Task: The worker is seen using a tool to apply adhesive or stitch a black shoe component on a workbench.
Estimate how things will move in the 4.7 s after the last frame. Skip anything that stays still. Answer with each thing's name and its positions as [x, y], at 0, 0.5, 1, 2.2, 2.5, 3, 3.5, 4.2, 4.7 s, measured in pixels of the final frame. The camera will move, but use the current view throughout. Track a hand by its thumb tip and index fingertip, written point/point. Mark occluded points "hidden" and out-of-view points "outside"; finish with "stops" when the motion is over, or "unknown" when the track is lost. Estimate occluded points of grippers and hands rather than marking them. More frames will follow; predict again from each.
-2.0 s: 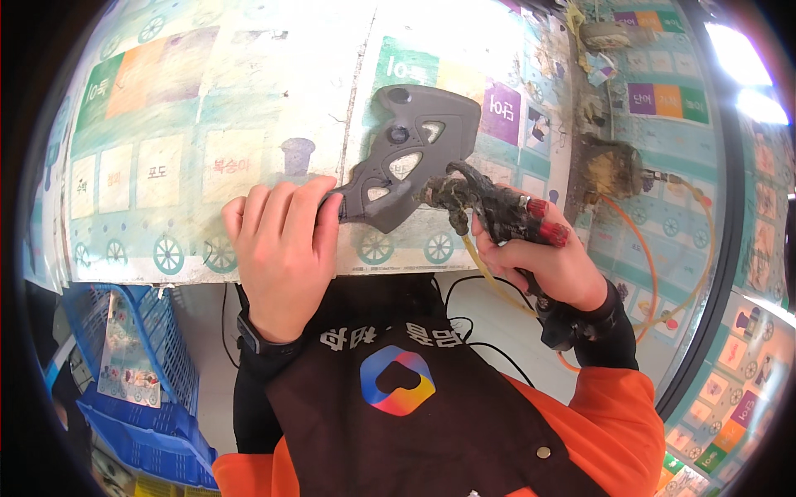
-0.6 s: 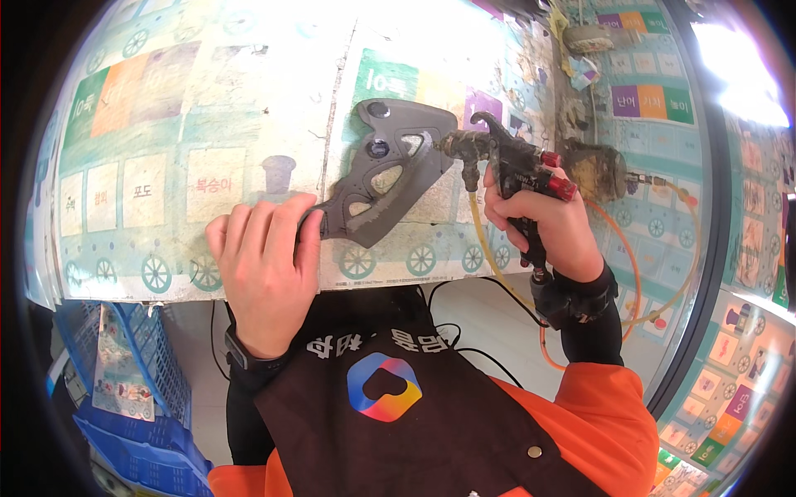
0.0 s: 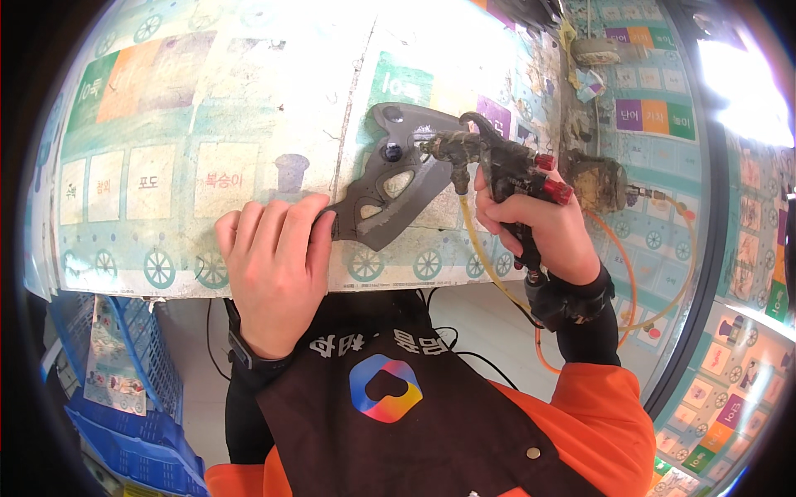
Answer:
dark gray shoe panel with cutouts: [400, 169] [401, 168] [398, 168] [403, 168] [401, 168] [365, 134] hidden hidden hidden
black adhesive spray gun with red knobs: [507, 166] [508, 189] [500, 198] [475, 224] [467, 233] [535, 207] [550, 216] [551, 238] [583, 235]
left hand: [325, 214]/[321, 201] [321, 216]/[319, 203] [323, 215]/[320, 201] [327, 217]/[323, 202] [324, 215]/[320, 202] [254, 237]/[253, 207] unknown
right hand: [498, 208]/[486, 190] [496, 229]/[485, 211] [486, 239]/[475, 218] [468, 270]/[450, 237] [459, 279]/[437, 229] [538, 270]/[502, 213] [552, 256]/[531, 211] [543, 276]/[530, 236] [576, 279]/[554, 230]

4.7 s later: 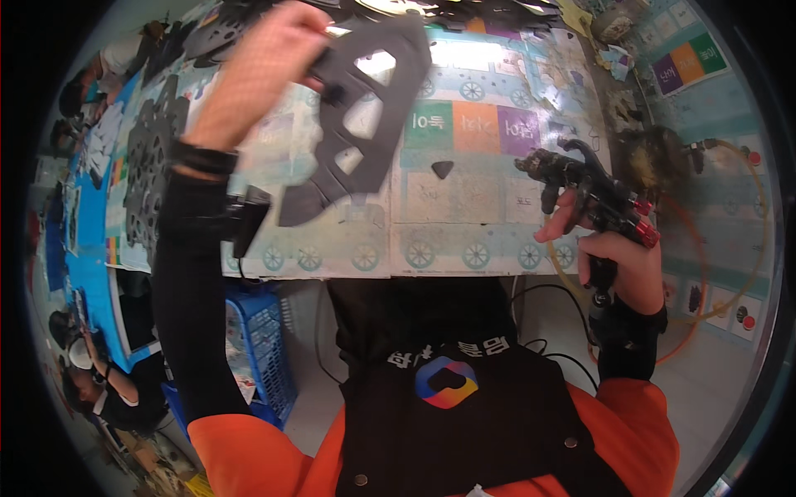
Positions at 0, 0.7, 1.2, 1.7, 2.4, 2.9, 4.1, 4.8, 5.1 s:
black adhesive spray gun with red knobs: [597, 196] [587, 171] [565, 188] [511, 230] stops
dark gray shoe panel with cutouts: [364, 118] [405, 199] stops
left hand: [324, 32]/[328, 34] [226, 257]/[171, 243] [151, 371]/[146, 335] [283, 333]/[258, 295] [264, 349]/[228, 330] [370, 355]/[360, 346] [192, 373]/[240, 343] [219, 378]/[257, 344] [239, 378]/[195, 343]
right hand: [596, 242]/[566, 199] [574, 204]/[578, 166] [434, 338]/[372, 234] unknown

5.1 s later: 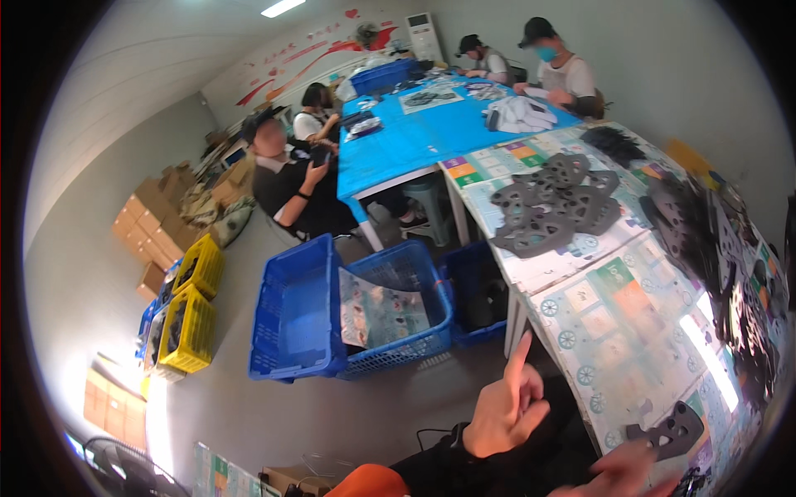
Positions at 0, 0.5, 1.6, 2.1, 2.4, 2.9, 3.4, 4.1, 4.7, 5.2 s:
left hand: [545, 404]/[522, 338] [551, 425]/[558, 377] [540, 363]/[507, 314] [530, 350]/[513, 313] [587, 374]/[596, 354] [591, 375]/[597, 347] [593, 375]/[598, 347] unknown
right hand: [539, 491]/[677, 438] [621, 425]/[651, 377] outside/[701, 439] unknown

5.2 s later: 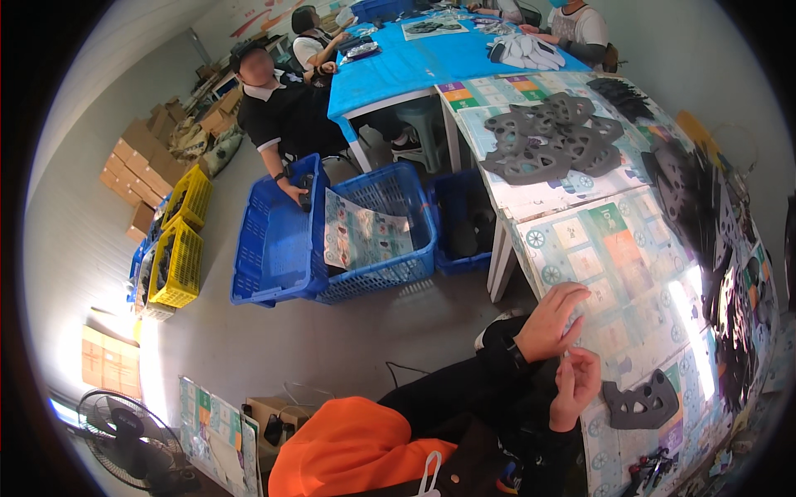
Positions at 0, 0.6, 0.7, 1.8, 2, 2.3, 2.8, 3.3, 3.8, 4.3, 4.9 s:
left hand: [577, 320]/[588, 292] [581, 325]/[592, 300] [579, 320]/[590, 295] [557, 427]/[567, 424] [541, 440]/[544, 434] [535, 444]/[536, 435] [533, 459]/[531, 452] [535, 458]/[536, 453] [537, 463]/[546, 448] [543, 342]/[551, 271] [533, 329]/[535, 262]
right hand: [566, 364]/[574, 350] [589, 401]/[602, 380] [539, 395]/[563, 374] [544, 353]/[539, 338] [516, 360]/[506, 356] [517, 371]/[506, 367] [515, 368]/[505, 363] [520, 371]/[510, 366] [516, 362]/[505, 355] [590, 481]/[624, 389] [558, 455]/[600, 341]

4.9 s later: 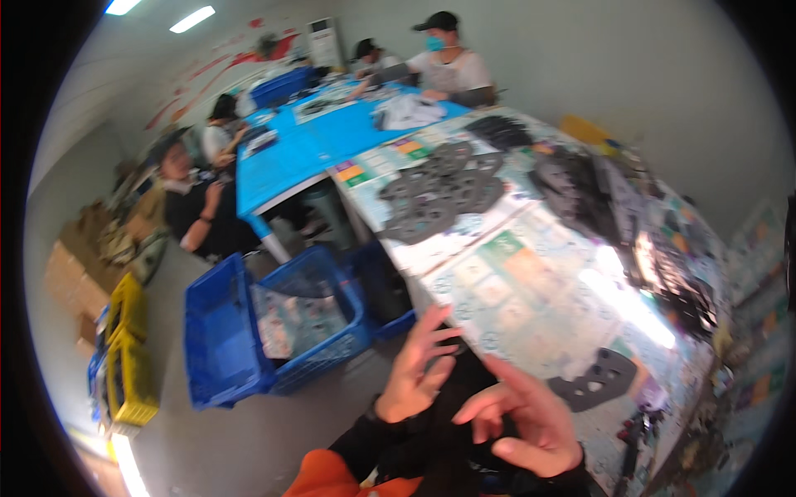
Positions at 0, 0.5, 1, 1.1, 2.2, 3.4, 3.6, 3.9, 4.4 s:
left hand: [453, 360]/[435, 306] [460, 370]/[456, 328] [368, 343]/[435, 330] [382, 339]/[447, 337] [459, 374]/[476, 372] [455, 454]/[466, 451] [436, 442]/[443, 438] [418, 418]/[420, 416] [434, 421]/[450, 417]
right hand: [496, 448]/[496, 350] outside [587, 388]/[522, 383] [620, 399]/[516, 426] [516, 377]/[478, 367] [380, 402]/[372, 393] [337, 379]/[330, 368] [295, 331]/[293, 316] [344, 321]/[344, 295]

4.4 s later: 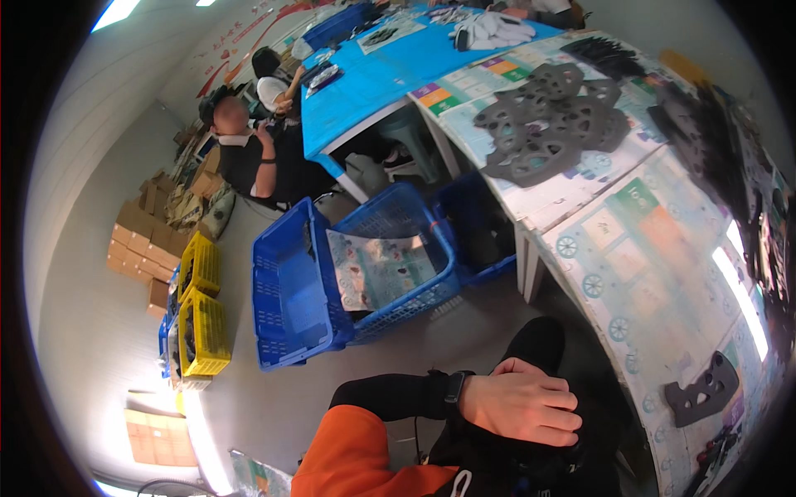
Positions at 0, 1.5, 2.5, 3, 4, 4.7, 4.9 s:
left hand: [540, 433]/[561, 432] [547, 377]/[556, 364] [568, 474]/[581, 475] [562, 467]/[574, 471] [551, 478]/[560, 486] [571, 464]/[593, 464] [571, 468]/[589, 468]
right hand: [451, 320]/[451, 275] outside/[557, 469] [543, 426]/[534, 427] [527, 414]/[522, 418] [614, 494]/[612, 474] [546, 414]/[536, 402] [546, 409]/[533, 400]

